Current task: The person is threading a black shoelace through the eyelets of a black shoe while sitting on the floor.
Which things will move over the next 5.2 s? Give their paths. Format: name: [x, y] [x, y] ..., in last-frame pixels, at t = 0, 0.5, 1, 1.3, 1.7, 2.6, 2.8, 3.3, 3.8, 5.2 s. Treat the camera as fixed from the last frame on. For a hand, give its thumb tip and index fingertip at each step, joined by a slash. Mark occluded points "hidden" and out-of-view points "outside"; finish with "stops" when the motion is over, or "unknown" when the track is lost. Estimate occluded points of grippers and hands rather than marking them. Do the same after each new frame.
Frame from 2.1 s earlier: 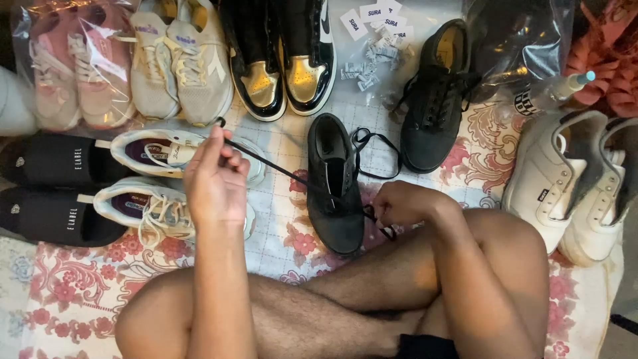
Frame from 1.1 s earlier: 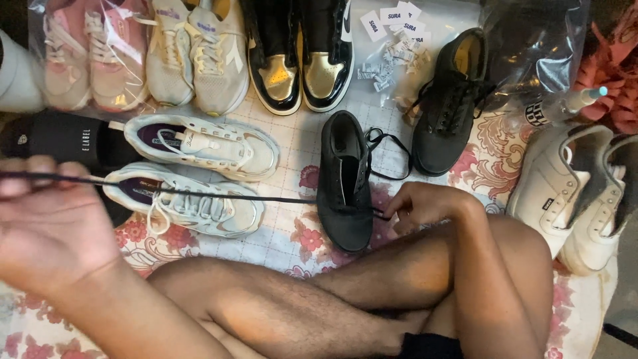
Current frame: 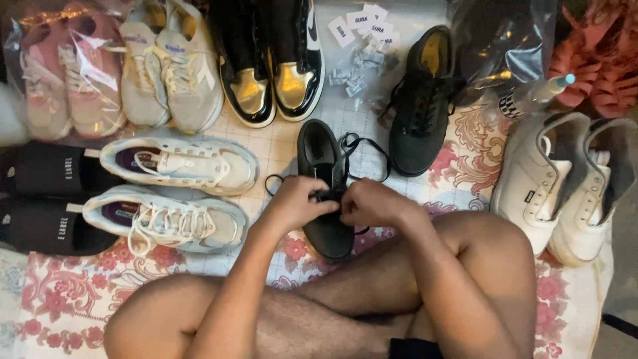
black shoelace: [345, 184] [349, 190] [350, 192] [351, 191] [353, 184] [355, 184] [355, 185] [356, 173] stops
left hand: [334, 205]/[326, 199] [327, 207]/[327, 207] [327, 212]/[327, 209] [332, 214]/[327, 206] [362, 216]/[363, 204] [327, 173]/[326, 177] [322, 177]/[319, 179] [345, 199]/[360, 175] [351, 196]/[361, 173] [322, 152]/[322, 155]
right hand: [340, 216]/[354, 222] [371, 212]/[378, 217] [384, 209]/[390, 211] [377, 211]/[382, 215] [372, 214]/[377, 218] [382, 210]/[385, 214] [382, 209]/[385, 216] [360, 202]/[362, 201] [364, 201]/[362, 200] [365, 192]/[366, 193]

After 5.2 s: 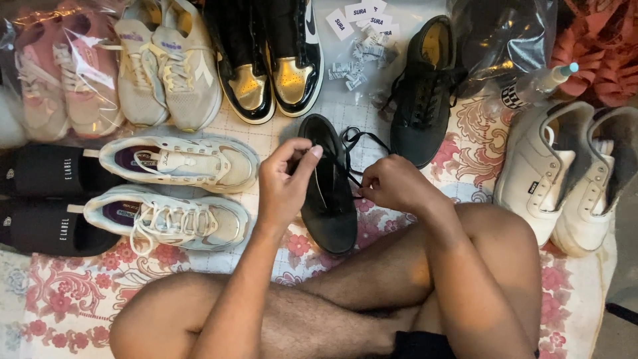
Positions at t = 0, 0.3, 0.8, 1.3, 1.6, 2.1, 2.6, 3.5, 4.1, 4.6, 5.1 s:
black shoelace: [351, 173] [351, 174] [359, 177] [350, 177] [337, 181] [343, 184] [346, 183] [384, 179] [375, 185] [375, 183] [375, 180]
left hand: [319, 150]/[319, 154] [317, 148]/[317, 152] [342, 165]/[340, 166] [298, 143]/[299, 149] [222, 137]/[223, 138] [209, 154]/[212, 166] [246, 193]/[248, 199] [394, 267]/[382, 272] [323, 203]/[317, 212] [326, 210]/[318, 213] [330, 214]/[321, 217]
right hand: [364, 189]/[366, 191] [366, 194]/[369, 198] [388, 204]/[394, 209] [383, 203]/[390, 209] [386, 205]/[394, 208] [414, 192]/[419, 194] [424, 176]/[431, 176] [445, 118]/[434, 103] [427, 125]/[422, 105] [401, 136]/[398, 117] [390, 136]/[386, 126]

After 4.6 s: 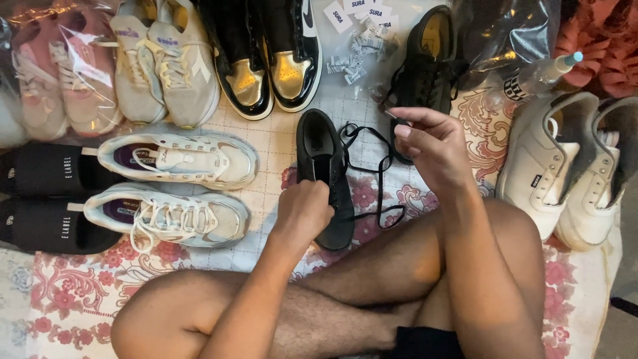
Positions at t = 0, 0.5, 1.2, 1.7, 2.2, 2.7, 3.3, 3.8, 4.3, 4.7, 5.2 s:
black shoelace: [373, 179] [372, 176] [371, 176] [365, 183] [360, 168] [357, 170] [357, 169] [355, 165] stops
left hand: [324, 207]/[316, 209] [327, 211]/[318, 214] [324, 223]/[330, 229] [299, 187]/[310, 169] [295, 182]/[317, 185] [300, 189]/[315, 187] [302, 198]/[314, 189] [304, 200]/[311, 192] [307, 199]/[313, 195] [304, 199]/[313, 193] [317, 179]/[301, 163]
right hand: [399, 131]/[396, 111] [387, 131]/[384, 121] [372, 147]/[370, 133] [349, 173]/[347, 168] [325, 205]/[325, 205] [313, 203]/[321, 204] [318, 201]/[324, 196] [318, 201]/[319, 190] [326, 195]/[317, 191] [324, 192]/[320, 189] [325, 191]/[322, 185]

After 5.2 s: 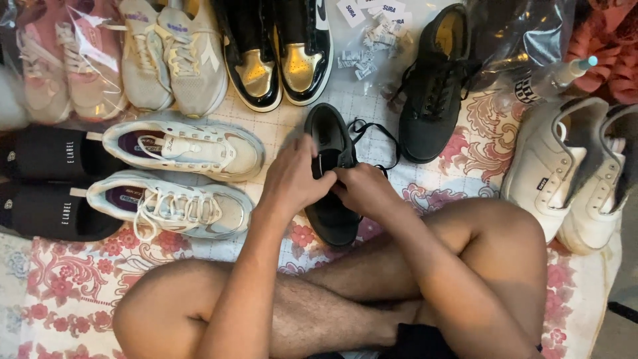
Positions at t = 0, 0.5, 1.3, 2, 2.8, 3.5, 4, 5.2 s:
black shoelace: [367, 159] [372, 154] [381, 155] [379, 155] [371, 168] [364, 180] [381, 184] [355, 158]
left hand: [329, 173]/[313, 157] [318, 179]/[318, 187] [316, 183]/[314, 185] [318, 180]/[320, 177] [320, 178]/[319, 180] [320, 178]/[316, 185] [320, 178]/[317, 183] [332, 202]/[327, 199]
right hand: [335, 186]/[332, 180] [343, 175]/[335, 166] [339, 179]/[335, 179] [346, 160]/[344, 160] [362, 194]/[367, 185] [374, 216]/[374, 224] [496, 199]/[460, 202] [388, 193]/[369, 177]

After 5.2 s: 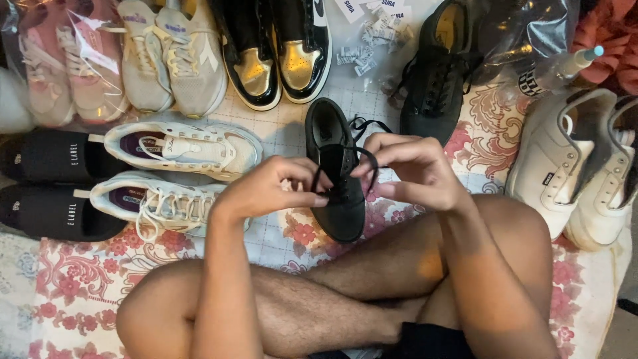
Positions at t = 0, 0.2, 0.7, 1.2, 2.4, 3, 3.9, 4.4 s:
black shoelace: [347, 158] [335, 170] [329, 174] [324, 183] [318, 169] [314, 163] [317, 169] [320, 168]
left hand: [326, 203]/[322, 199] [309, 205]/[303, 201] [301, 201]/[303, 193] [307, 200]/[307, 190] [296, 143]/[297, 120] [314, 149]/[312, 116] [308, 146]/[300, 110] [320, 153]/[316, 119]
right hand: [379, 193]/[360, 177] [353, 186]/[339, 178] [340, 197]/[332, 193] [334, 203]/[329, 204] [341, 198]/[340, 199] [320, 187]/[331, 145] [326, 196]/[328, 197] [328, 176]/[324, 174]

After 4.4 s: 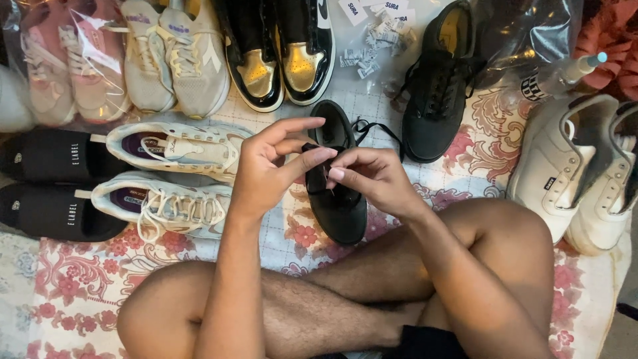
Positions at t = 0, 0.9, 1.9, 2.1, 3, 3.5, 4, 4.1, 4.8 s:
black shoelace: [327, 170] [337, 172] [371, 198] [372, 200] [367, 172] [369, 164] [371, 163] [370, 162] [363, 158]
left hand: [329, 154]/[324, 120] [306, 179]/[315, 166] [313, 198]/[317, 196] [317, 196]/[321, 197] [324, 190]/[332, 190] [318, 189]/[323, 192] [322, 191]/[323, 192] [321, 190]/[323, 192] [320, 190]/[319, 187]
right hand: [334, 177]/[330, 175] [352, 174]/[349, 175] [434, 225]/[427, 225] [439, 237]/[436, 233] [377, 198]/[391, 204] [336, 189]/[334, 188] [340, 186]/[339, 188] [341, 184]/[340, 187] [347, 183]/[337, 178]

